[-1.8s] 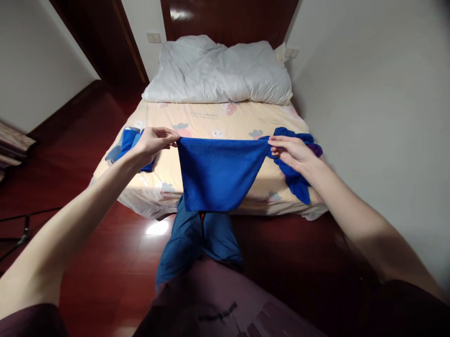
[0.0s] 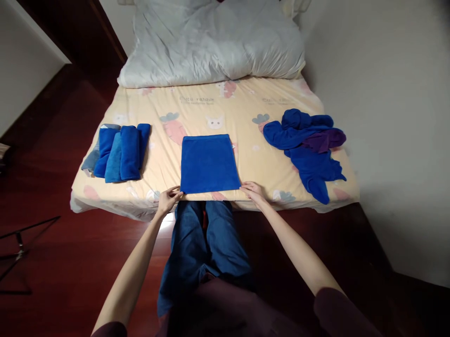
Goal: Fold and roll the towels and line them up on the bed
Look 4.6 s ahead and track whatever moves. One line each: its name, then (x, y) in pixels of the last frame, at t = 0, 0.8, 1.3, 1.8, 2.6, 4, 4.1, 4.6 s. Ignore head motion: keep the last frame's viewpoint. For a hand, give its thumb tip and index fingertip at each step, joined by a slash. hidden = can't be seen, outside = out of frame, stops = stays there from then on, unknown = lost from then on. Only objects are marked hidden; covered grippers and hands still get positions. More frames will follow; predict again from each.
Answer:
blue towel: (210, 165) (210, 163) (209, 164) (210, 163) (209, 162) (209, 155) stops
left hand: (184, 192)/(181, 187) (186, 147)/(184, 148) (187, 136)/(184, 137) (188, 136)/(186, 135) (208, 142)/(206, 136) (201, 174)/(200, 162) (197, 176)/(196, 164) (192, 191)/(193, 182)
right hand: (239, 188)/(242, 185) (226, 144)/(231, 145) (226, 136)/(230, 137) (226, 133)/(229, 134) (208, 142)/(208, 134) (219, 173)/(223, 161) (224, 174)/(228, 162) (230, 188)/(226, 177)

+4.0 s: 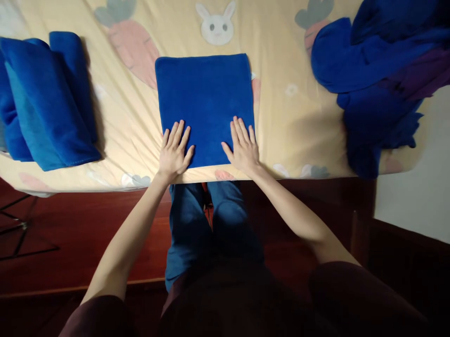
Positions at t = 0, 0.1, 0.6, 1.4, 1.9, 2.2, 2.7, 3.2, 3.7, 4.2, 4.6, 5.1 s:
blue towel: (205, 110) (206, 112) (206, 112) (206, 109) (205, 117) stops
left hand: (195, 149)/(191, 126) (189, 153)/(185, 131) (184, 175)/(183, 159) (169, 160)/(175, 157) (167, 158)/(169, 156) (167, 157)/(168, 157) (169, 155)/(167, 162) (170, 158)/(168, 162) (170, 161)/(170, 157) (185, 170)/(176, 158) (179, 165)/(175, 156) (171, 159)/(171, 154)
right hand: (224, 144)/(230, 120) (233, 145)/(239, 122) (240, 166)/(235, 150) (253, 150)/(245, 145) (252, 145)/(252, 146) (253, 142)/(252, 148) (252, 143)/(254, 149) (251, 142)/(252, 146) (255, 144)/(250, 143) (247, 151)/(244, 143) (244, 159)/(244, 141) (253, 150)/(246, 140)

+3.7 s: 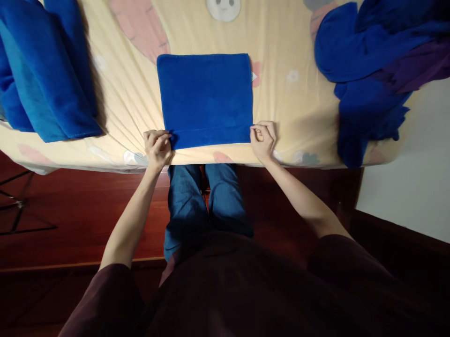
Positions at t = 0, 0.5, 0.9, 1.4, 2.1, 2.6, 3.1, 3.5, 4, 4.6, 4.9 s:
left hand: (170, 140)/(170, 136) (185, 150)/(176, 137) (179, 144)/(175, 135) (171, 138)/(171, 133) (163, 132)/(162, 132) (166, 134)/(163, 133) (166, 133)/(164, 137) (166, 136)/(161, 129) (170, 138)/(172, 127) (177, 141)/(171, 126) (172, 139)/(171, 127)
right hand: (253, 128)/(248, 127) (245, 134)/(243, 127) (242, 142)/(242, 124) (250, 134)/(244, 123) (249, 126)/(248, 130) (249, 127)/(250, 129) (249, 128)/(250, 130) (251, 129)/(251, 120) (249, 130)/(242, 124) (242, 139)/(242, 121) (248, 136)/(241, 122)

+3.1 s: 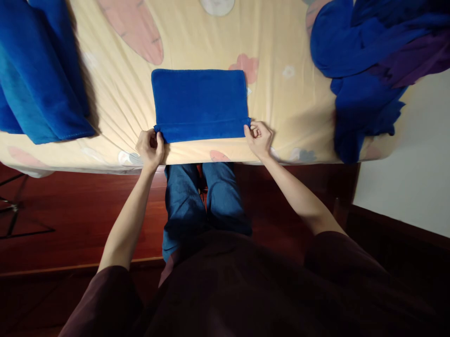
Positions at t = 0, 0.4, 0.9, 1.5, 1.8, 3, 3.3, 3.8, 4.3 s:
blue towel: (201, 106) (201, 105) (200, 106) (201, 105) (201, 104) (202, 120) stops
left hand: (161, 133)/(159, 137) (161, 136)/(156, 128) (165, 138)/(167, 126) (172, 140)/(166, 126) (168, 139)/(166, 127) (159, 131)/(149, 136) (160, 133)/(150, 137) (160, 131)/(149, 137) (160, 134)/(151, 134)
right hand: (246, 126)/(247, 128) (247, 127)/(248, 118) (245, 128)/(239, 123) (239, 137)/(238, 119) (245, 135)/(237, 120) (248, 126)/(249, 122) (246, 126)/(248, 125) stops

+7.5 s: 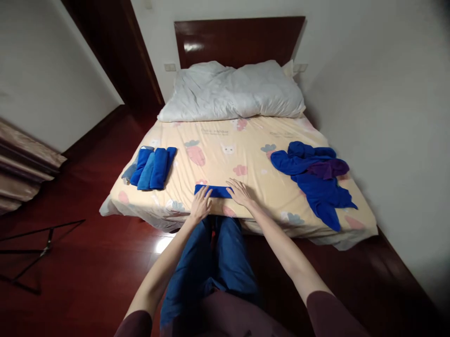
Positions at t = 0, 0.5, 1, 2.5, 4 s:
blue towel: (216, 192) (217, 192) (222, 190) (150, 164) (174, 157)
left hand: (211, 202)/(213, 192) (206, 208)/(202, 199) (208, 185)/(204, 190) (167, 163)/(164, 158) (183, 156)/(185, 153)
right hand: (228, 190)/(225, 183) (233, 192)/(231, 187) (240, 199)/(235, 190) unknown

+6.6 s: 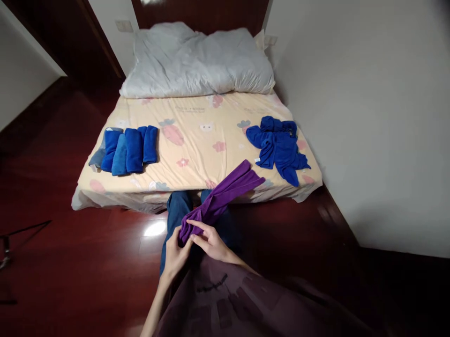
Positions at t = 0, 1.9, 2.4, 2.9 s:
purple towel: (219, 198) (135, 261) (177, 206) (205, 191)
right hand: (191, 237)/(186, 221) (237, 212)/(232, 210) (273, 166)/(270, 164) (299, 173)/(298, 171)

